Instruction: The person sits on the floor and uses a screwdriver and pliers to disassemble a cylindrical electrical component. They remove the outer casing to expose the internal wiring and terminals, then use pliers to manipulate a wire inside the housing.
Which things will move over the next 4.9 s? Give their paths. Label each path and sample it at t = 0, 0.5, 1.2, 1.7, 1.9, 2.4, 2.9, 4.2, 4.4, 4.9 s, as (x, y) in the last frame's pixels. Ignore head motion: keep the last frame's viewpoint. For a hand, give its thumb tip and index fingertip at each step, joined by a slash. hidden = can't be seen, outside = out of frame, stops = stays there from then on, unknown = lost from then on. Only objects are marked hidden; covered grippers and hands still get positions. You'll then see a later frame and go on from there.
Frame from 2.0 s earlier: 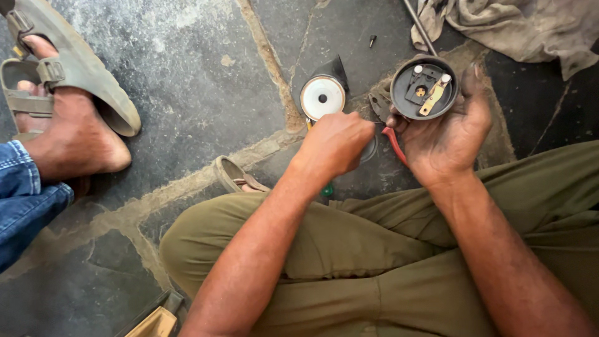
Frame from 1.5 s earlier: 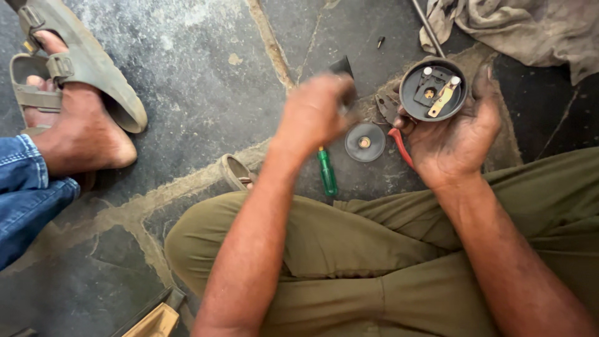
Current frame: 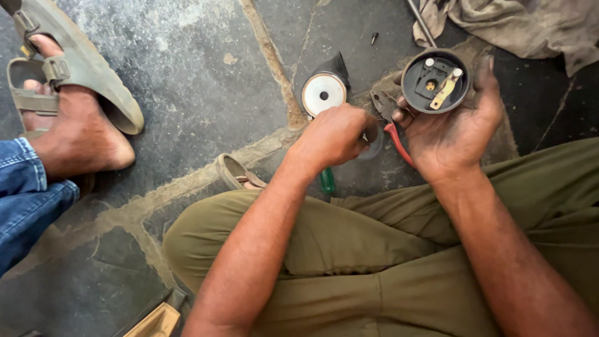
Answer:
black horn body with silver disc face: (325, 90) (325, 90) (331, 59) (347, 60) (355, 74) (347, 80) (346, 82) (301, 70) (307, 68) (282, 52)
round black housing with brass terminals: (435, 81) (434, 82) (376, 118) (357, 129) stops
green-handled screwdriver: (326, 176) (326, 176) (326, 176) (326, 176) (326, 176) (326, 176) (326, 176) (326, 149) (328, 143) (323, 172)
grey metal diaphragm disc with copper centre: (370, 143) (357, 147) stops
thin brown gasket ring: (324, 95) (324, 95) (339, 78) (355, 85) (362, 95) (358, 102) (358, 112) (331, 71) (333, 68) (308, 52)
left hand: (359, 147)/(367, 139) (323, 80)/(303, 44) (310, 46)/(342, 37) (334, 45)/(360, 44) (347, 55)/(370, 57) (324, 62)/(377, 65) (316, 74)/(381, 79) (280, 19)/(356, 35) (289, 19)/(355, 34) (261, 4)/(323, 20)
right hand: (496, 65)/(431, 69) (485, 61)/(427, 65) (379, 120)/(386, 93) (370, 106)/(399, 87) (392, 86)/(406, 82) (394, 94)/(409, 94) (395, 99)/(412, 99) (328, 180)/(333, 154) (346, 161)/(339, 150) (397, 150)/(419, 104)

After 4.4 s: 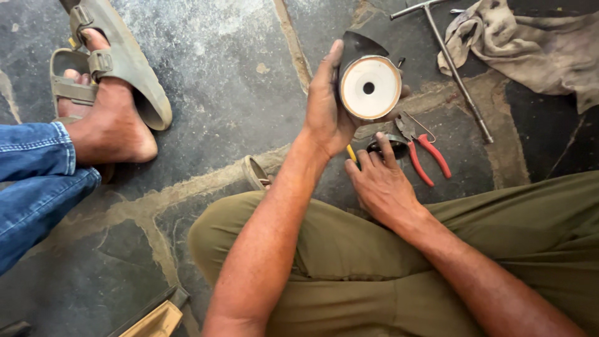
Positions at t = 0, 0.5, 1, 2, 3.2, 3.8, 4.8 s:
black horn body with silver disc face: (369, 81) (348, 62) (350, 71) (373, 67) (380, 83) (354, 79) (386, 75)
red-handled pliers: (418, 147) (418, 147) (454, 109) (409, 132) (440, 149) (453, 142) (471, 168)
green-handled screwdriver: (353, 156) (353, 177) stops
thin brown gasket ring: (370, 88) (348, 71) (351, 82) hidden hidden (358, 87) hidden
left hand: (332, 43)/(388, 61) (310, 28)/(360, 47) (327, 33)/(362, 46) (376, 38)/(387, 47) (410, 90)/(400, 60) (307, 25)/(369, 39) (369, 60)/(401, 49)
right hand: (361, 178)/(356, 166) (412, 170)/(435, 130) (435, 135)/(435, 114) (417, 129)/(399, 126) (416, 149)/(423, 162) (428, 133)/(401, 130) (427, 138)/(407, 155)

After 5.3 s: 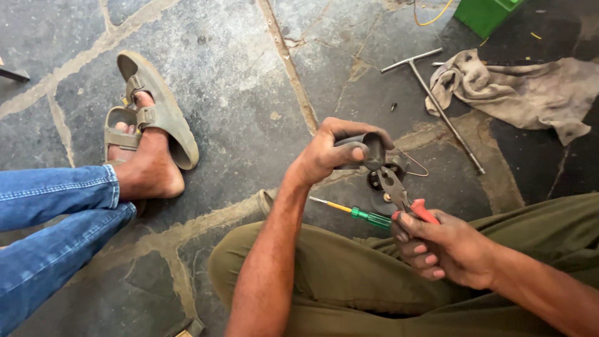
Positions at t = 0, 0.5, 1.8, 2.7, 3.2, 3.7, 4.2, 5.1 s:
black horn body with silver disc face: (365, 152) (343, 131) (364, 134) (352, 138) (353, 138) (351, 133) (345, 127) (369, 134)
red-handled pliers: (404, 202) (423, 162) (405, 185) (401, 176) (417, 164) (415, 163) (416, 160) (399, 170)
thin brown gasket ring: hidden (351, 135) hidden (356, 144) (356, 145) (354, 139) (350, 128) (369, 144)
left hand: (363, 154)/(382, 145) (300, 99)/(352, 102) (341, 115)/(385, 118) (328, 97)/(363, 118) (329, 97)/(369, 121) (323, 98)/(367, 120) (310, 99)/(362, 118) (366, 110)/(386, 109)
right hand: (402, 217)/(408, 234) (426, 166)/(402, 166) (415, 191)/(381, 202) (399, 178)/(385, 183) (410, 169)/(400, 172) (411, 168)/(402, 172) (410, 170)/(399, 170) (401, 184)/(392, 179)

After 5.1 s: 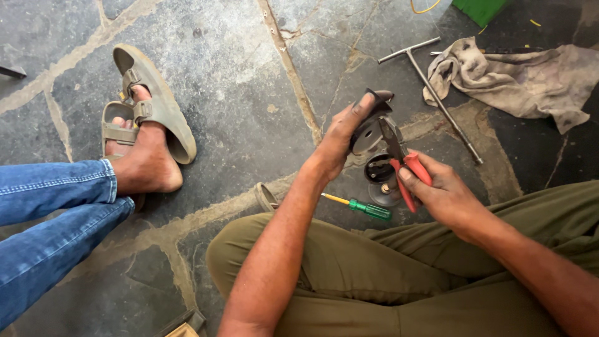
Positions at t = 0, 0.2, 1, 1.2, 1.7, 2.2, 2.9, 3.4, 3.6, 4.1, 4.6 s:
black horn body with silver disc face: (371, 124) (371, 117) (374, 128) (374, 131) (345, 114) (364, 128) (361, 120) (369, 113) (372, 116) (377, 141) (353, 119)
red-handled pliers: (402, 160) (404, 164) (407, 173) (408, 176) (422, 145) (441, 120) (393, 157) (399, 163) (403, 170) (404, 187) (408, 157)
thin brown gasket ring: (369, 135) (371, 142) (377, 166) (378, 171) (380, 117) (374, 173) stops
left hand: (366, 98)/(388, 97) (380, 110)/(387, 99) (392, 140)/(390, 113) (389, 147)/(387, 116) (318, 82)/(360, 84) (334, 89)/(386, 100) (340, 87)/(377, 94) (378, 107)/(384, 98) (386, 117)/(381, 100) (393, 157)/(382, 119) (328, 83)/(370, 95)
right hand: (404, 175)/(394, 169) (406, 174)/(396, 169) (401, 187)/(402, 193) (401, 186)/(409, 197) (418, 156)/(404, 154) (416, 151)/(419, 134) (394, 171)/(384, 164) (403, 176)/(389, 170) (400, 178)/(397, 186) (397, 201)/(403, 209) (415, 166)/(396, 166)

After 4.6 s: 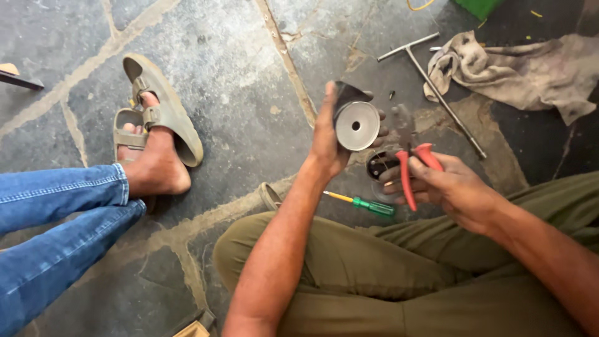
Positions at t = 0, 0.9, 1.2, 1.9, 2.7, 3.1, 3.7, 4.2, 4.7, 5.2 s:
black horn body with silver disc face: (355, 119) (370, 121) (373, 114) (381, 138) (343, 119) (348, 117) (371, 117) (372, 116) (369, 119) (381, 144)
red-handled pliers: (410, 154) (400, 163) (405, 168) (408, 182) (434, 141) (424, 143) (397, 163) (401, 163) (402, 170) (407, 186)
left hand: (329, 85)/(370, 95) (365, 99)/(384, 106) (384, 113)/(380, 100) (395, 151)/(381, 114) (305, 85)/(363, 88) (316, 84)/(367, 86) (364, 100)/(380, 102) (372, 102)/(377, 98) (388, 118)/(375, 106) (396, 150)/(381, 118)
right hand: (417, 163)/(399, 164) (400, 172)/(394, 179) (405, 177)/(393, 172) (402, 196)/(405, 204) (429, 141)/(415, 151) (417, 154)/(405, 151) (400, 177)/(391, 171) (400, 178)/(393, 172) (398, 183)/(396, 185) (402, 200)/(404, 206)

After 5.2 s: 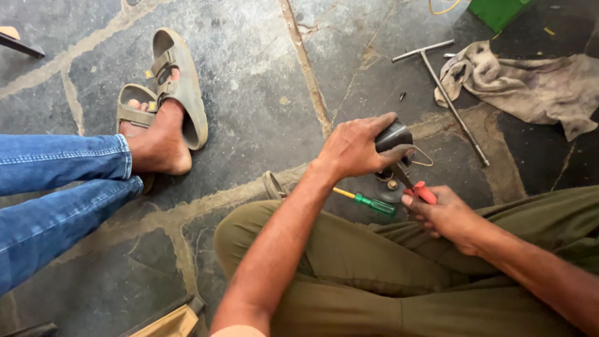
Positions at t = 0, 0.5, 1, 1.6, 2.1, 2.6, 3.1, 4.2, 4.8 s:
black horn body with silver disc face: (394, 141) (348, 108) (365, 113) (382, 123) (387, 122) (390, 145) (356, 112) (379, 115) (382, 144)
red-handled pliers: (412, 187) (417, 161) (422, 156) (409, 168) (415, 175) (412, 195) (416, 167) (414, 172) (415, 188)
left hand: (409, 148)/(396, 116) (317, 80)/(361, 80) (342, 84)/(382, 83) (380, 103)/(399, 102) (404, 129)/(404, 113) (405, 163)/(399, 134) (332, 80)/(372, 84) (397, 133)/(401, 103) (399, 170)/(401, 133)
right hand: (407, 200)/(408, 207) (418, 168)/(404, 175) (417, 171)/(409, 170) (409, 180)/(399, 183) (403, 176)/(411, 196) (401, 206)/(417, 220) (408, 171)/(397, 176) (411, 182)/(399, 182) (403, 204)/(416, 211)

